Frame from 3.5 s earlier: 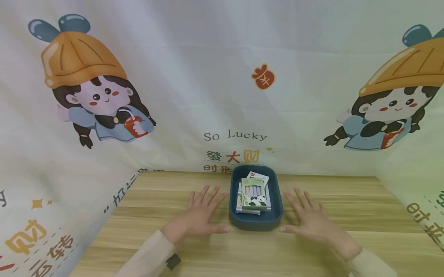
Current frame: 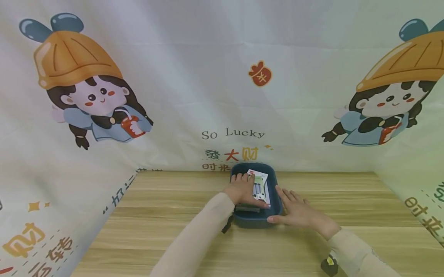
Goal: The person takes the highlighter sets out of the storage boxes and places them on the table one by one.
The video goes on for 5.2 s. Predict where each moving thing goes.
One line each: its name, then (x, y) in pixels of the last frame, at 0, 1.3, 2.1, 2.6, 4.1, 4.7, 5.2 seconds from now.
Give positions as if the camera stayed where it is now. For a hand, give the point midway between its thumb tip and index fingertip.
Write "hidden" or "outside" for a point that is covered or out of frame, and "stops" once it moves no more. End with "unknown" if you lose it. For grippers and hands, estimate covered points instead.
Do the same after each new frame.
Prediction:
green panda highlighter box: hidden (253, 192) (252, 190) (248, 185) (241, 192) (241, 205) (242, 213)

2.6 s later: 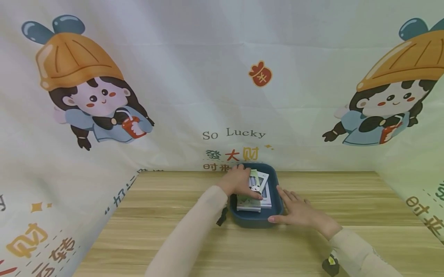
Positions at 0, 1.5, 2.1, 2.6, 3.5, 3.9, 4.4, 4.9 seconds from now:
green panda highlighter box: (248, 185) (242, 192) (242, 205) (243, 213) (243, 228) (243, 234) (244, 237) (248, 246)
left hand: (248, 180) (242, 188) (244, 198) (243, 208) (243, 222) (245, 227) (246, 231) (250, 238)

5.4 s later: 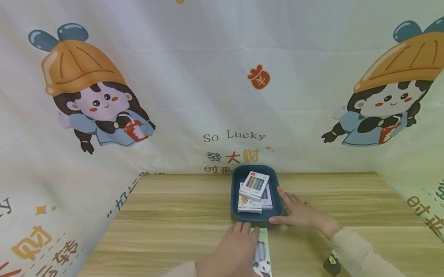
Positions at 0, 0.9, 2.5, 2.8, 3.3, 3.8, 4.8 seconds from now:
green panda highlighter box: (255, 254) (267, 260) (285, 263) (286, 265) (286, 267) stops
left hand: (254, 246) (263, 251) (279, 249) (281, 252) stops

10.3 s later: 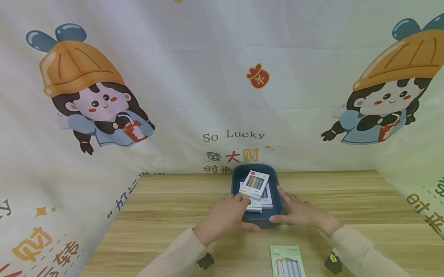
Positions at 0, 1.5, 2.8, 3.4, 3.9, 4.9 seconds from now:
left hand: (246, 210) (250, 185) (251, 179) (251, 180) (252, 180) (254, 184)

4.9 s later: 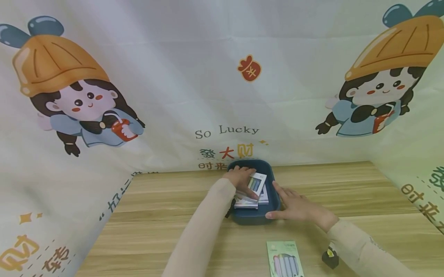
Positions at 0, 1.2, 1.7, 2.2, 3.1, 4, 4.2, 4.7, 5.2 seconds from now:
white highlighter box with red logo: (253, 185) (252, 187) (250, 188) (249, 185) (247, 177) (244, 173) (242, 172) (240, 174) (239, 176)
left hand: (249, 180) (251, 183) (252, 184) (252, 182) (251, 174) (249, 170) (247, 168) (246, 171) (245, 172)

